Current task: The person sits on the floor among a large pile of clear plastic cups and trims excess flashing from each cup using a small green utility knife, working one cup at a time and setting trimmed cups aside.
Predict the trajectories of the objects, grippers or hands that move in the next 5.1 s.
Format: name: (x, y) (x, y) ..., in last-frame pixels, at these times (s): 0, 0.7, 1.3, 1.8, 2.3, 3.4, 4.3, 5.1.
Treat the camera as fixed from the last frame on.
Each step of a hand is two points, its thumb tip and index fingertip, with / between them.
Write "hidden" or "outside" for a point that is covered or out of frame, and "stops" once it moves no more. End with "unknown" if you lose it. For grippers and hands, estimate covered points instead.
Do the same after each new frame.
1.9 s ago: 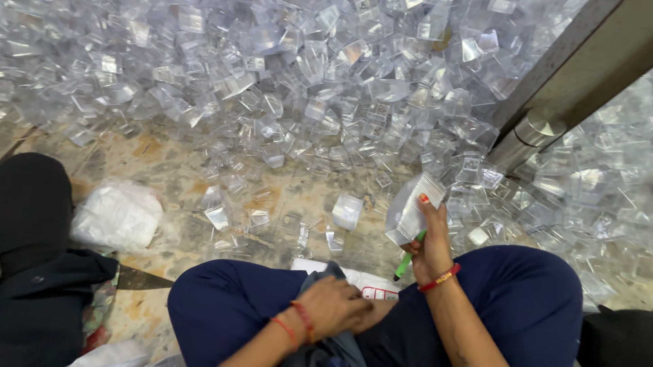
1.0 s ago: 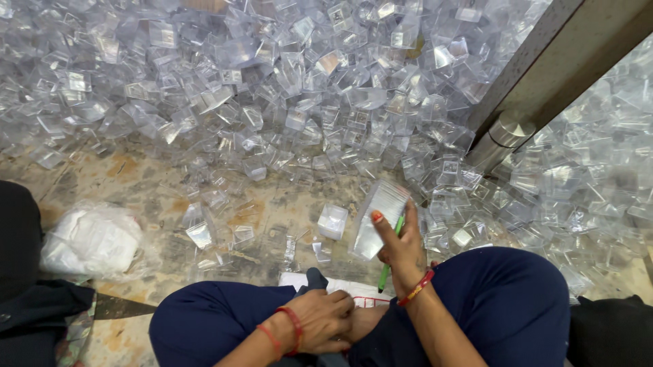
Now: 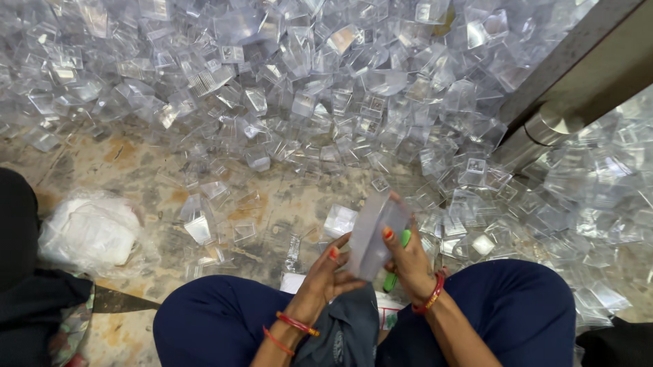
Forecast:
tall stack of clear plastic cups: (375, 236) (338, 259) (339, 250) (335, 249) (335, 248) (327, 245) (325, 245) (349, 247)
green utility knife: (398, 257) (380, 255) (397, 249) (365, 276) (384, 258) (375, 280) (364, 306) (411, 278)
left hand: (334, 250)/(350, 237) (345, 275)/(327, 223) (368, 286)/(311, 221) (366, 278)/(308, 222) (362, 279)/(305, 224) (357, 277)/(297, 223) (353, 275)/(295, 223) (357, 270)/(322, 220)
right hand: (384, 229)/(394, 198) (365, 251)/(368, 213) (400, 264)/(392, 230) (359, 282)/(356, 259) (386, 269)/(385, 249) (369, 284)/(367, 263) (378, 277)/(370, 261) (393, 262)/(385, 257)

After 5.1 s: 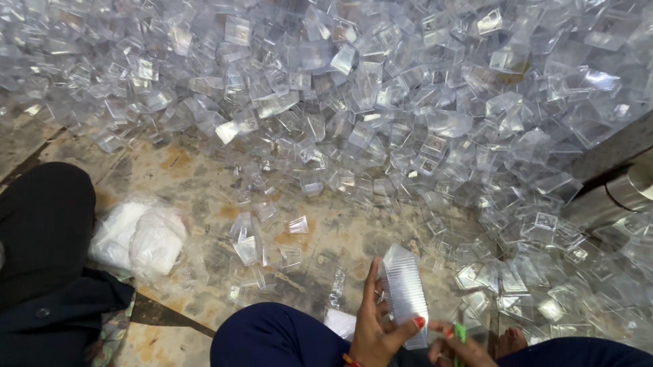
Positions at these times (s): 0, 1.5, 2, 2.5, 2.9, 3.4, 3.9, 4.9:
tall stack of clear plastic cups: (405, 294) (426, 314) (425, 315) (424, 316) (424, 315) (422, 316) (421, 318) (419, 322)
green utility knife: (460, 334) (459, 323) (458, 323) stops
left hand: (415, 322)/(375, 259) (404, 319)/(421, 300) (403, 317)/(420, 300) (402, 312)/(422, 299) (401, 312)/(421, 300) (402, 310)/(420, 301) (400, 305)/(430, 311) (401, 306)/(426, 309)
right hand: (441, 313)/(429, 305) (429, 334)/(434, 263) (428, 334)/(429, 264) (428, 335)/(429, 263) (427, 337)/(427, 265) stops

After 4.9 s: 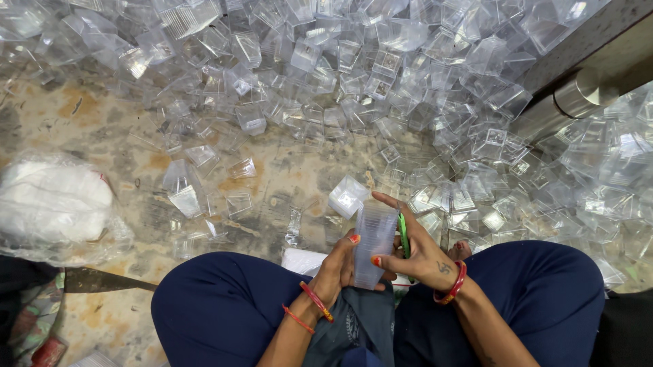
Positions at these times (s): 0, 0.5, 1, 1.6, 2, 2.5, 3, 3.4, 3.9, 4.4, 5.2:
tall stack of clear plastic cups: (373, 245) (373, 244) (377, 241) (380, 232) (378, 227) (376, 239) (373, 213) (372, 138) (370, 157) stops
green utility knife: (404, 240) (404, 240) (404, 235) (406, 232) (403, 228) (401, 234) (403, 208) (405, 140) (400, 155) stops
left hand: (354, 233)/(381, 233) (352, 232)/(386, 242) (359, 237)/(385, 232) (363, 228)/(384, 220) (365, 227)/(370, 220) (360, 234)/(384, 226) (353, 202)/(373, 198) (355, 126)/(366, 115) (351, 144)/(370, 141) (351, 146)/(367, 141) (349, 145)/(365, 139)
right hand: (378, 261)/(376, 194) (375, 263)/(374, 197) (379, 262)/(375, 201) (384, 241)/(380, 198) (382, 231)/(378, 200) (380, 259)/(374, 201) (371, 233)/(380, 165) (371, 157)/(389, 86) (370, 171)/(390, 108) (371, 174)/(387, 112) (368, 175)/(385, 112)

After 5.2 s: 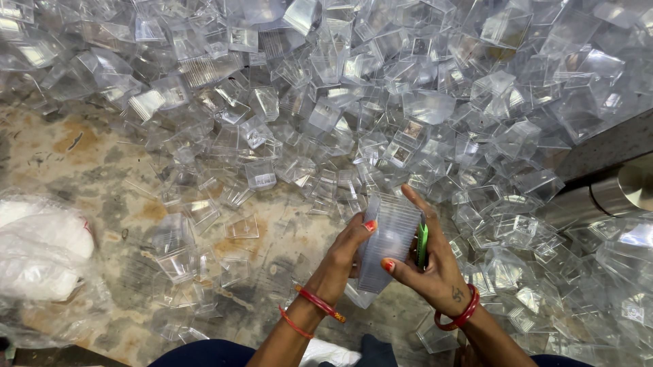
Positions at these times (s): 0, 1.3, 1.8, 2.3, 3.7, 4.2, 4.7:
tall stack of clear plastic cups: (387, 242) (383, 251) (376, 255) (289, 255) (308, 245) (321, 243) (308, 248)
green utility knife: (422, 245) (418, 249) (414, 261) (417, 188) (334, 188) (355, 197) (404, 203)
left hand: (367, 226)/(381, 213) (363, 221)/(369, 212) (366, 240)/(363, 199) (254, 228)/(265, 208) (319, 229)/(292, 205) (336, 240)/(304, 198) (311, 227)/(288, 201)
right hand: (385, 263)/(407, 190) (382, 271)/(401, 197) (375, 292)/(397, 206) (399, 192)/(400, 185) (327, 205)/(320, 189) (342, 204)/(342, 223) (370, 209)/(385, 199)

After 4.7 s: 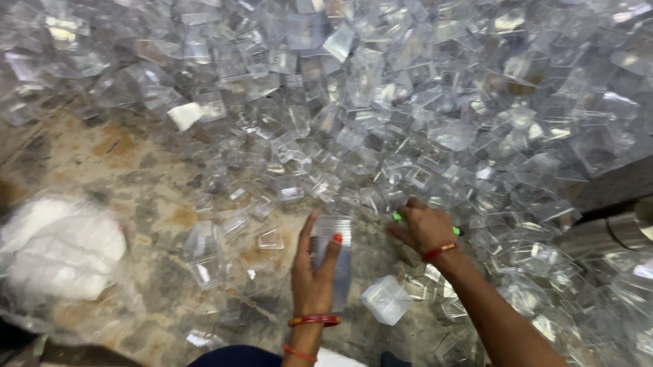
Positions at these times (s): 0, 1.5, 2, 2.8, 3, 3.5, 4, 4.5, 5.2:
tall stack of clear plastic cups: (333, 260) (374, 302) (369, 324) (371, 314) (302, 342) outside hidden hidden hidden
green utility knife: (420, 222) (450, 268) (423, 301) (436, 281) (443, 272) (460, 249) (490, 284) (457, 262) (490, 244)
left hand: (338, 239)/(315, 214) (376, 296)/(384, 255) (360, 319)/(383, 283) (370, 301)/(386, 260) (293, 341)/(298, 284) outside outside outside (358, 264)/(357, 248)
right hand: (388, 226)/(401, 217) (451, 279)/(428, 270) (409, 335)/(419, 314) (417, 292)/(424, 293) (462, 243)/(446, 258) (447, 246)/(440, 258) (469, 280)/(463, 292) (437, 278)/(434, 261) (488, 253)/(471, 230)

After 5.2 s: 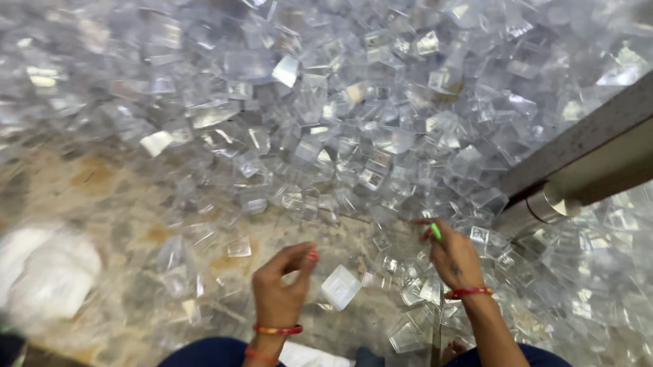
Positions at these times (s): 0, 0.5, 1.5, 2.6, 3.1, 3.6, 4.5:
green utility knife: (436, 231) (407, 150) (378, 245) hidden (381, 255) (353, 267) hidden
left hand: (313, 256)/(311, 243) (355, 312)/(333, 254) (337, 315)/(325, 274) unknown
right hand: (434, 240)/(419, 221) (405, 157)/(398, 137) (379, 269)/(378, 238) (313, 265)/(323, 232) (374, 279)/(378, 238) (345, 286)/(352, 245) (335, 274)/(334, 252)

